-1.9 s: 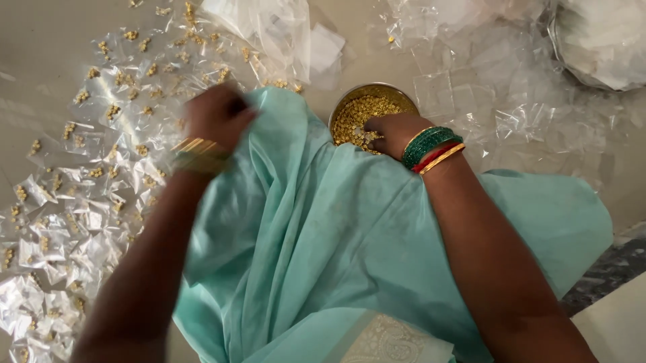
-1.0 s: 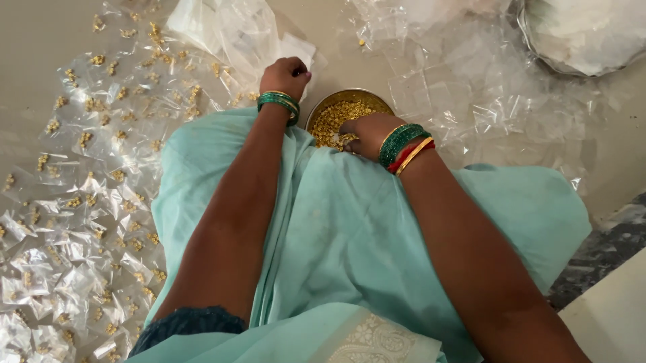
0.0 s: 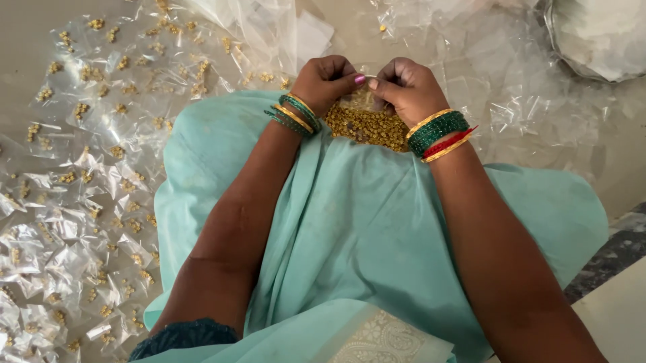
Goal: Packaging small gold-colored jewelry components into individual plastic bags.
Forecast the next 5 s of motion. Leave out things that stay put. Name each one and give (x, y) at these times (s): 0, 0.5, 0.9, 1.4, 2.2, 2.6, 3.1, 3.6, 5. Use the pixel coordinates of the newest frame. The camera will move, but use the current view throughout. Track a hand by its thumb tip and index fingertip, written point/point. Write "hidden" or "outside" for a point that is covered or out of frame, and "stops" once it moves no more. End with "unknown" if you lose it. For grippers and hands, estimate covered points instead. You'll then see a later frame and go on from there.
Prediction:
small clear plastic bag: (363, 94) (367, 97) (370, 92) (363, 96) (353, 103) (356, 100) (350, 102) (319, 72) (328, 87)
left hand: (361, 78)/(353, 84) (358, 77)/(354, 85) (359, 78)/(359, 90) (359, 80)/(344, 95) (352, 88)/(349, 88) (350, 90)/(349, 95) (350, 91)/(350, 85) (335, 59)/(311, 36) (299, 50)/(318, 44)
right hand: (373, 82)/(378, 84) (382, 76)/(384, 79) (383, 76)/(383, 76) (380, 87)/(367, 58) (360, 110)/(358, 99) (363, 102)/(364, 94) (357, 119)/(358, 99) (343, 129)/(330, 81) (343, 110)/(326, 77)

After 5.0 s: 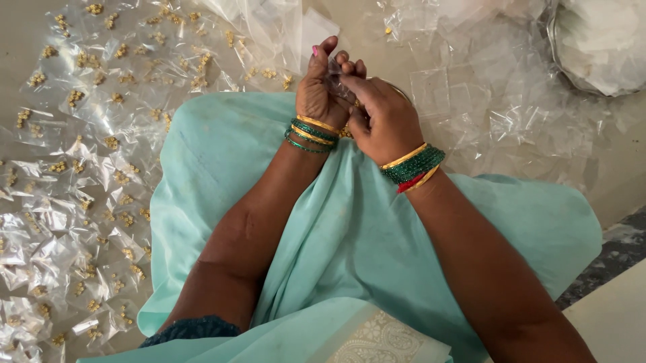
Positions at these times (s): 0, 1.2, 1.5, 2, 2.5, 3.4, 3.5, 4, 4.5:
small clear plastic bag: (341, 86) (351, 86) (348, 87) (354, 83) stops
pinch of small gold jewelry pieces: hidden hidden hidden (404, 100) (386, 98) (381, 76) (378, 78) (387, 90) (382, 82)
left hand: (314, 45)/(333, 41) (325, 56)/(346, 58) (324, 60)/(344, 61) (326, 55)/(348, 59) (331, 55)/(359, 59) (332, 57)/(362, 63) stops
right hand: (356, 111)/(343, 77) (364, 127)/(356, 97) (380, 107)/(375, 98) (406, 89)/(399, 86) (380, 79)/(372, 78) (380, 80)/(373, 77) (379, 81)/(368, 78) (381, 71)/(370, 59) (390, 77)/(383, 56)

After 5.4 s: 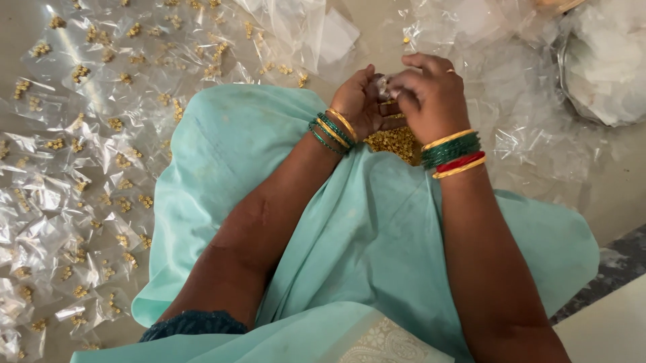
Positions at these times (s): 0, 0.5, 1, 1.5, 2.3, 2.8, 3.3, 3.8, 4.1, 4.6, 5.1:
small clear plastic bag: (382, 91) (410, 84) (405, 76) (395, 76) (390, 72) (198, 44) outside hidden hidden hidden hidden
pinch of small gold jewelry pieces: (385, 92) (406, 95) (411, 75) (399, 79) (395, 79) hidden hidden hidden hidden hidden hidden
left hand: (371, 65)/(395, 82) (400, 83)/(397, 82) (393, 78)/(381, 74) (387, 67)/(394, 68) (385, 65)/(390, 64) (217, 56)/(178, 9) outside (37, 287)/outside (169, 87)/(132, 67) (350, 61)/(337, 36) (339, 33)/(336, 34)
right hand: (401, 93)/(397, 84) (424, 80)/(425, 83) (409, 83)/(416, 74) (406, 88)/(405, 89) (406, 88)/(402, 90) (392, 113)/(389, 107) (387, 131)/(381, 119) (388, 125)/(382, 113) (376, 134)/(377, 121) (374, 126)/(373, 127) (379, 129)/(372, 126)

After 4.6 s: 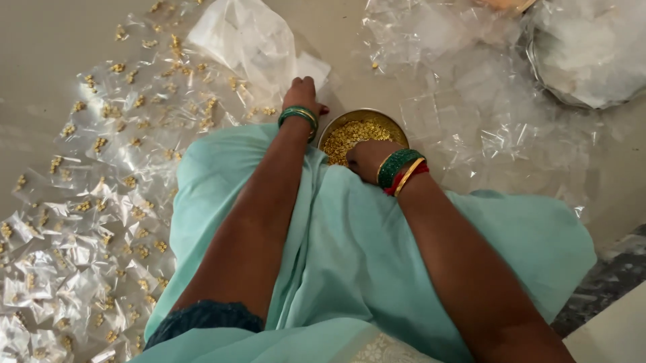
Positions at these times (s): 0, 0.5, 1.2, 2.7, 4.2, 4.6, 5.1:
small clear plastic bag: hidden (314, 92) (342, 113) (355, 140) (334, 126) (334, 135) (332, 127)
left hand: (326, 110)/(311, 91) (311, 89)/(309, 90) (332, 103)/(334, 104) (351, 126)/(349, 128) (322, 99)/(329, 101) (328, 111)/(333, 108) (326, 110)/(332, 105)
right hand: (351, 166)/(352, 167) (356, 168)/(351, 165) (353, 123)/(351, 121) (366, 136)/(363, 130) (375, 157)/(378, 140) (361, 145)/(360, 143) (403, 107)/(386, 113)

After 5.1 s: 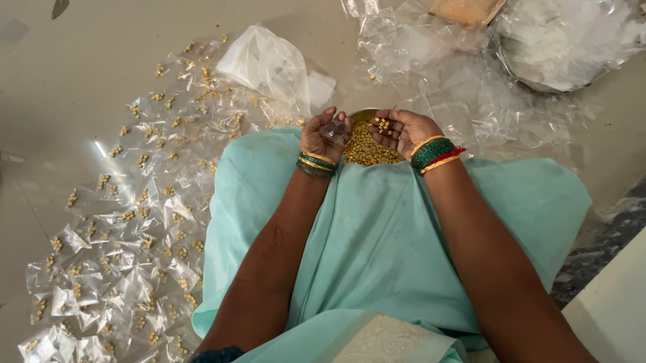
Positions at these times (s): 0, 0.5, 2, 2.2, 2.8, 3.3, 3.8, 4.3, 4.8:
left hand: (328, 114)/(333, 110) (330, 111)/(335, 109) (329, 112)/(335, 108) (327, 113)/(333, 108) (328, 113)/(334, 107) (328, 111)/(333, 108) (324, 114)/(329, 111) (330, 118)/(337, 121) (342, 121)/(351, 124)
right hand: (396, 108)/(382, 115) (391, 102)/(373, 115) (389, 102)/(374, 105) (382, 128)/(371, 106) (396, 98)/(369, 108) (368, 157)/(372, 152) (365, 151)/(366, 147) (366, 149)/(365, 144) (352, 139)/(345, 134)

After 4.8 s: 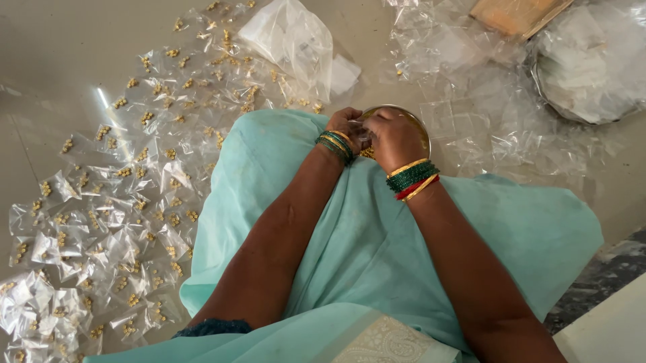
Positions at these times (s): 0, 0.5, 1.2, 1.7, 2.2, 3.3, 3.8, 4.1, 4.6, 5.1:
small clear plastic bag: (361, 129) (366, 129) (379, 116) hidden hidden hidden hidden hidden hidden hidden
small clear plastic bag: hidden hidden hidden hidden hidden hidden (353, 55) (351, 86) (381, 104) (376, 115)
right hand: (374, 131)/(367, 126) (378, 130)/(368, 122) (390, 125)/(394, 92) (376, 147)/(375, 139) (371, 144)/(370, 138) (371, 143)/(367, 137) (372, 138)/(370, 128) (381, 94)/(386, 84) (397, 102)/(405, 100) (384, 107)/(379, 103)

